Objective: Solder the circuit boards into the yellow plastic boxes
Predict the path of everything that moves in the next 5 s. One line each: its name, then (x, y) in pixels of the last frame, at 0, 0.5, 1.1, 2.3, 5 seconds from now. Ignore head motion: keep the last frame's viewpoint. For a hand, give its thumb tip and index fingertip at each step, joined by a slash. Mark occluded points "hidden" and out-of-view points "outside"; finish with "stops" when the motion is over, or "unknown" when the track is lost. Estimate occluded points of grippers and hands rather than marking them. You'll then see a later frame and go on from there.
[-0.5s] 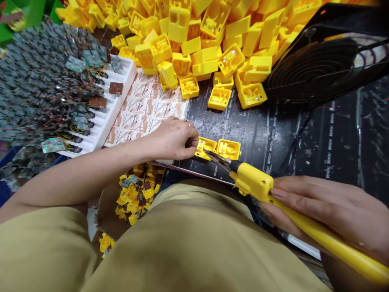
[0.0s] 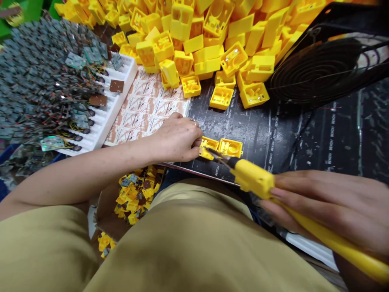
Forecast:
yellow soldering gun: (282, 159) (313, 133) (256, 125) (277, 125) hidden
yellow plastic box: (208, 148) (208, 148) (199, 147) (188, 154) (188, 154)
yellow plastic box: (230, 148) (230, 148) (228, 149) (212, 152) (215, 148)
small wired circuit board: (117, 85) (117, 85) (117, 85) (199, 154) hidden
left hand: (196, 146)/(191, 148) (194, 146)/(190, 149) (199, 157)/(214, 131) (216, 134)/(220, 128) (202, 149)/(199, 151)

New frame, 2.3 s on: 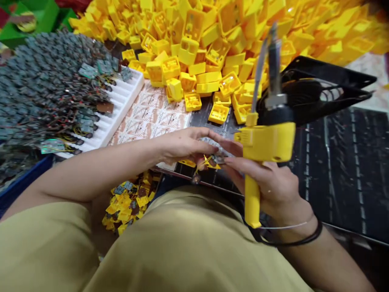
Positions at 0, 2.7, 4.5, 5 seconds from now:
yellow soldering gun: (267, 142) hidden hidden (245, 141)
left hand: (217, 146)/(220, 141) (202, 158)/(199, 160) (204, 152)/(202, 152) (203, 145)/(204, 136)

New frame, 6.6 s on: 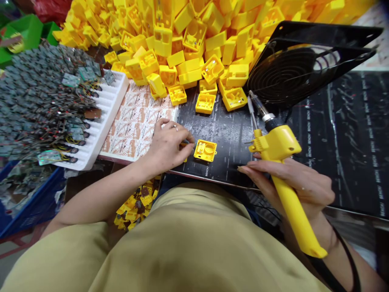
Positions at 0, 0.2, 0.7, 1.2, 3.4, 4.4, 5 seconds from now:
yellow soldering gun: (277, 144) (279, 146) (269, 149) (271, 170) (277, 117) (244, 65) (255, 119)
yellow plastic box: (185, 158) (185, 158) (185, 158) hidden (164, 157) hidden hidden
yellow plastic box: (205, 151) (205, 151) (205, 151) (205, 151) (186, 148) hidden hidden
yellow plastic box: (205, 103) (205, 103) (205, 103) (205, 103) (205, 103) (205, 103) (198, 149)
yellow plastic box: (235, 98) (235, 98) (235, 98) (235, 98) (235, 98) (227, 102) (228, 142)
left hand: (192, 142)/(190, 145) (188, 141)/(187, 142) (189, 142)/(189, 145) (194, 149)/(191, 154) (175, 164)/(183, 143) unknown
right hand: (241, 169)/(248, 168) (243, 170)/(251, 170) (238, 173)/(244, 171) (278, 186)/(278, 161) (238, 149)/(240, 148) (221, 107)/(227, 94) (228, 155)/(231, 138)

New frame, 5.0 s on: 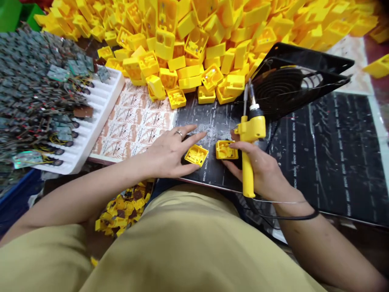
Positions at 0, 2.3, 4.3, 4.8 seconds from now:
yellow soldering gun: (252, 129) (208, 133) (247, 178) (230, 178)
yellow plastic box: (227, 150) (200, 160) (211, 160) (211, 160)
left hand: (196, 167)/(204, 139) (153, 157)/(153, 165) (181, 152)/(182, 151) (180, 152)/(181, 153)
right hand: (225, 162)/(230, 146) (190, 164)/(188, 148) (262, 190)/(264, 167) (237, 193)/(238, 192)

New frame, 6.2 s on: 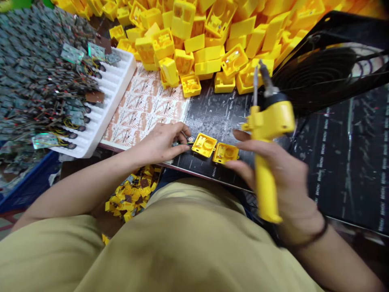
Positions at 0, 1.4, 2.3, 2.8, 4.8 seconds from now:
yellow soldering gun: (271, 122) (257, 182) (264, 176) (262, 173) (285, 162)
left hand: (186, 147)/(189, 138) (193, 146)/(188, 148) (194, 146)/(190, 145) (194, 145)/(189, 145) (193, 134)/(193, 138)
right hand: (224, 162)/(232, 148) (261, 199)/(271, 194) (274, 195)/(279, 191) (271, 191)/(277, 192) (271, 187)/(317, 158)

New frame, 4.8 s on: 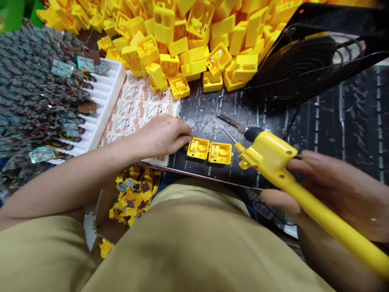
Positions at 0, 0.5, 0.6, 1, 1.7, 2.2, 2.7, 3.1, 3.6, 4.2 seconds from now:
yellow soldering gun: (270, 157) (286, 125) (264, 125) (237, 127) (247, 129) (246, 127) (212, 125) (221, 127) (240, 143) (268, 168)
yellow plastic box: (198, 148) (197, 146) (182, 155) hidden hidden hidden hidden hidden hidden hidden
yellow plastic box: (220, 153) (220, 153) (220, 153) (215, 151) (219, 153) (217, 152) (208, 150) (215, 155) (222, 155) (222, 155)
yellow plastic box: (179, 88) (179, 88) (179, 88) (187, 108) (201, 149) (194, 150) (193, 147) (198, 148) (200, 147) (201, 147)
small wired circuit board: (101, 69) (101, 69) (101, 69) (101, 69) (101, 69) (115, 76) (132, 86) (151, 111) (171, 137) hidden
left hand: (184, 136)/(186, 139) (201, 161)/(207, 129) (180, 170)/(187, 144) unknown
right hand: (261, 182)/(297, 150) (250, 156)/(261, 132) (233, 157)/(235, 143) (213, 162)/(215, 146) (215, 161)/(219, 141) (211, 161)/(216, 139) (197, 158)/(194, 143) (199, 165)/(199, 145) unknown

